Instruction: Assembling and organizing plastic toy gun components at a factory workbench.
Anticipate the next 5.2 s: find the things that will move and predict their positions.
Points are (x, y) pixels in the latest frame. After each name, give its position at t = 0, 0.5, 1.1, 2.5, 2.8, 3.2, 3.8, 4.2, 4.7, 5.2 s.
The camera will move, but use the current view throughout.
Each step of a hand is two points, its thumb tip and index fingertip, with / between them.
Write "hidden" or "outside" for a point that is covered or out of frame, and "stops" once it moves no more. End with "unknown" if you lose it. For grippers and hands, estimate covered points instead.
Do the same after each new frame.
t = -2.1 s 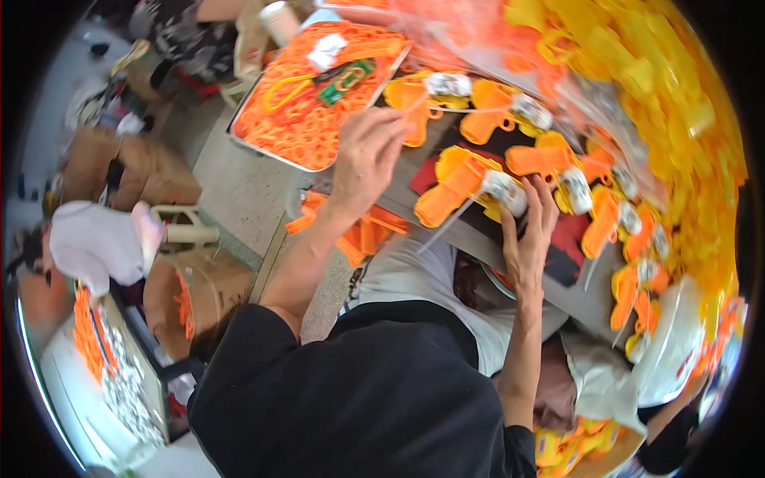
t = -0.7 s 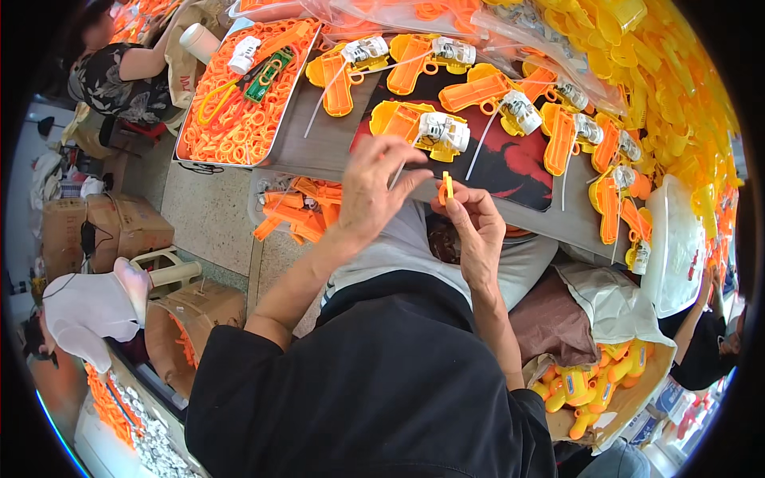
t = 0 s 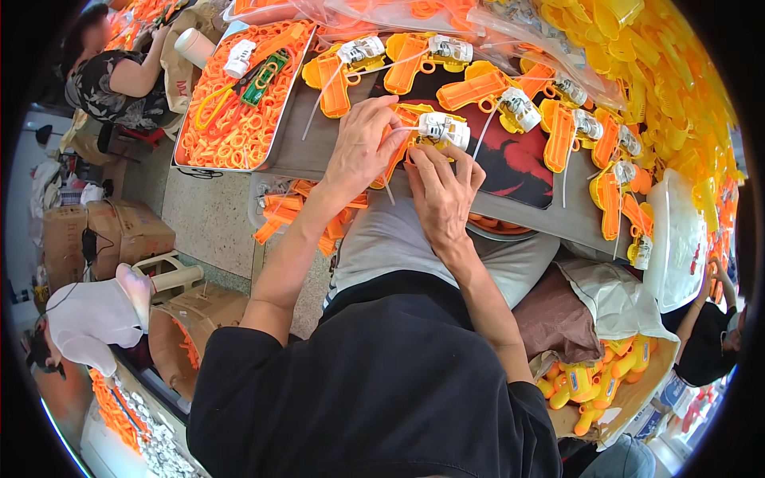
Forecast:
orange ring trigger: (412, 149) (408, 148) (403, 146) hidden hidden (408, 151) (455, 183) (346, 170) (392, 127) (388, 126)
yellow and orange toy gun assembly: (412, 131) (411, 130) (410, 127) (411, 126) (409, 126) (411, 125) (460, 157) (346, 140) (393, 111) (385, 106)
left hand: (406, 136)/(397, 125) (416, 130)/(397, 120) (417, 128)/(402, 109) (424, 134)/(427, 116) (416, 148)/(426, 126) (392, 162)/(417, 128) (430, 187)/(467, 159) (336, 181)/(353, 140) (384, 140)/(395, 107) (220, 127)/(213, 115)
right hand: (408, 170)/(414, 152) (426, 169)/(421, 148) (452, 147)/(470, 116) (437, 153)/(438, 123) (439, 152)/(437, 122) (442, 151)/(451, 123) (534, 173)/(532, 164) (454, 141)/(453, 119) (464, 138)/(465, 132) (468, 138)/(470, 133)

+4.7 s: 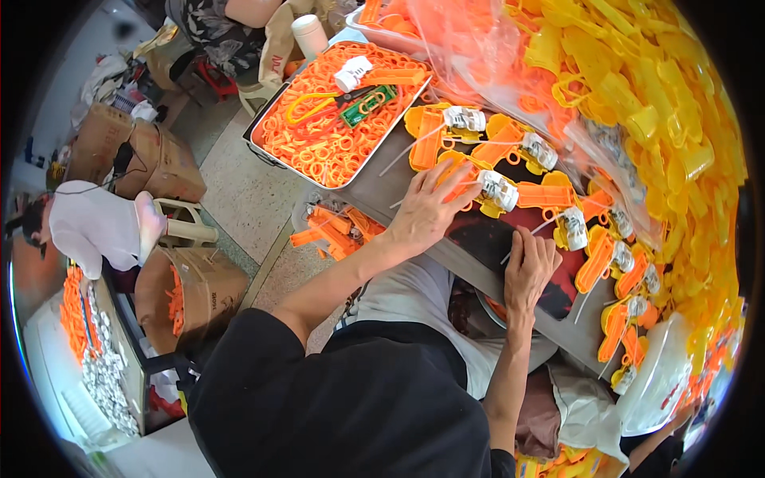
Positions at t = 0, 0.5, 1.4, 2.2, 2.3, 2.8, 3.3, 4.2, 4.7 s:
scissors with orange and yellow handles: (327, 104) (333, 101) (316, 141) (576, 399) (580, 399) (598, 407) (599, 404) (561, 370) (560, 367)
left hand: (453, 211)/(475, 186) (308, 126)/(305, 111) (297, 173)/(306, 167) (599, 366)/(618, 358) (600, 365)/(619, 356) (609, 344)/(615, 339) (625, 351)/(628, 346) (594, 344)/(593, 337) (592, 346)/(588, 342)
right hand: (519, 236)/(522, 230) (522, 237)/(525, 233) (485, 253)/(488, 242) (568, 384)/(576, 377) (572, 384)/(580, 378) (605, 386)/(602, 391) (606, 384)/(603, 388) (570, 376)/(544, 352) (572, 370)/(540, 351)

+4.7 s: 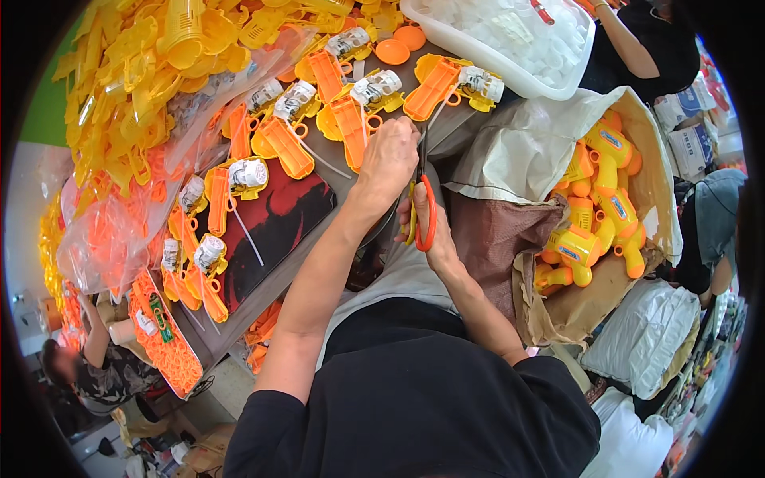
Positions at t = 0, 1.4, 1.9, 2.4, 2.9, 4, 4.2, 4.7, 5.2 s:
scissors with orange and yellow handles: (422, 191) (408, 232) (409, 230) (413, 228) (431, 226) (361, 228) (358, 226) (333, 261) (332, 266)
left hand: (415, 136)/(410, 139) (384, 189)/(376, 183) (382, 190)/(379, 185) (383, 189)/(379, 183) (374, 197)/(370, 190) (326, 192)/(319, 190) (324, 193)/(318, 191) (264, 240)/(254, 245) (263, 242)/(252, 241)
right hand: (421, 182)/(398, 211) (402, 232)/(400, 253) (402, 230)/(406, 250) (405, 230)/(411, 249) (415, 230)/(426, 251) (351, 216)/(366, 255) (349, 216)/(365, 254) (328, 251)/(342, 284) (327, 258)/(342, 290)

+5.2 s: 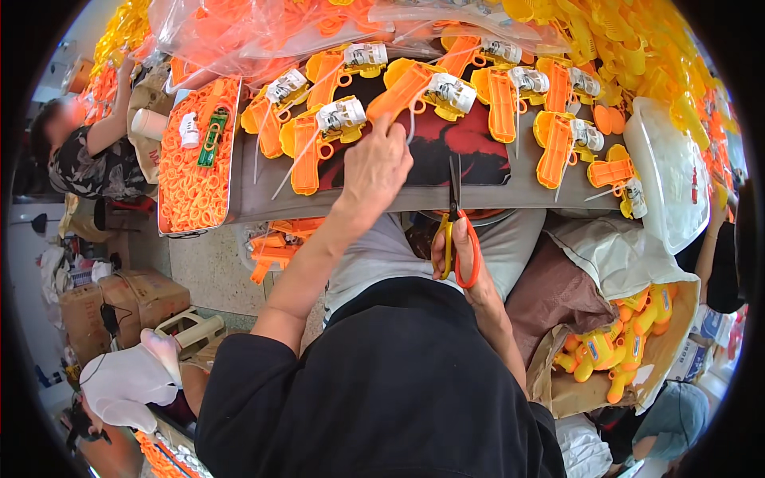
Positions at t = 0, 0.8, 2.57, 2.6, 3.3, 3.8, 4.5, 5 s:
scissors with orange and yellow handles: (455, 225) (441, 255) (351, 258) (352, 258) (330, 213) (315, 212) (398, 148) (360, 145)
orange ring trigger: (325, 151) (325, 151) (325, 151) (325, 151) (325, 151) (325, 151) (347, 135) hidden
yellow and orange toy gun assembly: (318, 136) (318, 136) (290, 157) (291, 148) (291, 148) (291, 148) (330, 126) (318, 134)
yellow and orange toy gun assembly: (421, 91) (432, 127) (432, 124) (432, 124) (432, 124) (432, 124) (430, 114) (396, 113)
left hand: (403, 151)/(395, 142) (432, 205)/(428, 201) (326, 213)/(324, 211) (328, 215)/(326, 214) (285, 166)/(279, 160) (293, 169)/(290, 165) (327, 137)/(310, 113) (313, 153)/(308, 110)
right hand: (466, 217)/(438, 249) (441, 254)/(426, 275) (346, 253)/(358, 288) (348, 253)/(361, 290) (321, 197)/(330, 241) (304, 195)/(319, 239) (382, 176)/(417, 157) (364, 170)/(388, 144)

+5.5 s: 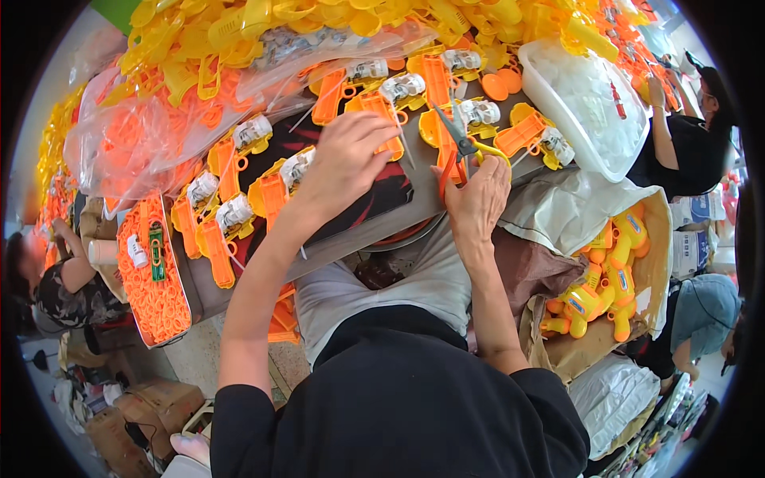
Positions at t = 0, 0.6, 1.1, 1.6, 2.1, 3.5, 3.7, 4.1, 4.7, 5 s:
scissors with orange and yellow handles: (466, 151) (492, 187) (545, 178) (552, 183) (570, 250) (477, 258) (448, 253) (424, 264) (440, 277) (378, 219)
yellow and orange toy gun assembly: (384, 106) (362, 109) (370, 117) stops
yellow and orange toy gun assembly: (441, 73) (441, 73) (440, 68) (445, 63) (444, 69) (446, 148) stops
yellow and orange toy gun assembly: (455, 128) (456, 140) (513, 132) (514, 133) (564, 198) (453, 81) stops
left hand: (386, 154)/(391, 135) (430, 111)/(435, 99) (447, 116)/(440, 95) (453, 91)/(436, 45) (448, 83)/(441, 41) (409, 212)/(407, 204) (411, 210)/(409, 205) (417, 210)/(412, 206) (370, 179)/(365, 179) (301, 120)/(295, 109)
right hand: (439, 166)/(474, 162) (461, 184)/(485, 179) (516, 170)/(532, 164) (519, 178)/(535, 173) (551, 235)/(566, 231) (471, 251)/(451, 260) (448, 245)/(425, 267) (419, 257)/(405, 284) (432, 269)/(422, 290) (379, 212)/(369, 250)

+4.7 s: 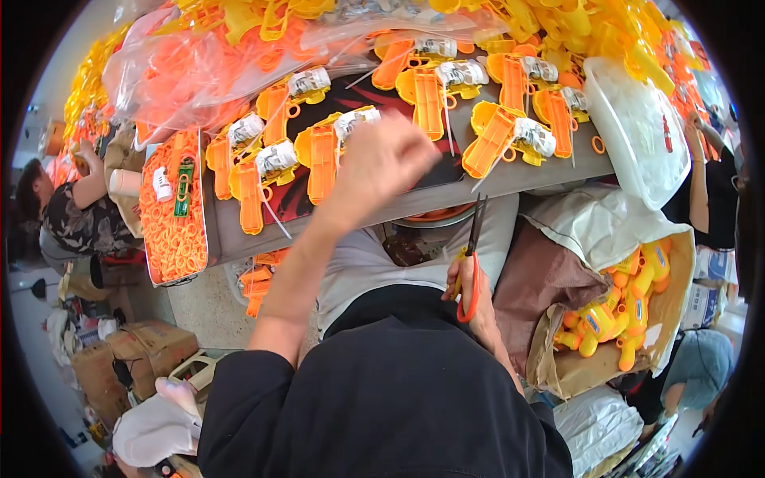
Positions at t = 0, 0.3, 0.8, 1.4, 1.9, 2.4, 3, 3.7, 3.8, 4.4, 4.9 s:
scissors with orange and yellow handles: (470, 263) (423, 189) (395, 146) (416, 148) (444, 167) (314, 212) (295, 198) (316, 186) (328, 189) (302, 249) (158, 242)
yellow and orange toy gun assembly: (330, 146) (330, 146) (330, 146) (330, 146) (357, 136) (368, 140) stops
left hand: (422, 148)/(416, 148) (355, 81)/(351, 70) (385, 101)/(378, 98) (373, 103)/(368, 100) (374, 193)/(370, 182) (255, 147)/(251, 148) (276, 153)/(271, 150) (254, 189)/(254, 183) (259, 196)/(259, 191) (273, 252)/(247, 225) (181, 253)/(151, 233)
right hand: (465, 253)/(449, 273) (427, 182)/(407, 220) (395, 126)/(377, 174) (416, 130)/(404, 165) (449, 157)/(435, 200) (308, 197)/(314, 246) (286, 181)/(292, 228) (312, 174)/(321, 219) (319, 177)/(332, 221) (298, 257)/(302, 257) (258, 264)/(249, 245)

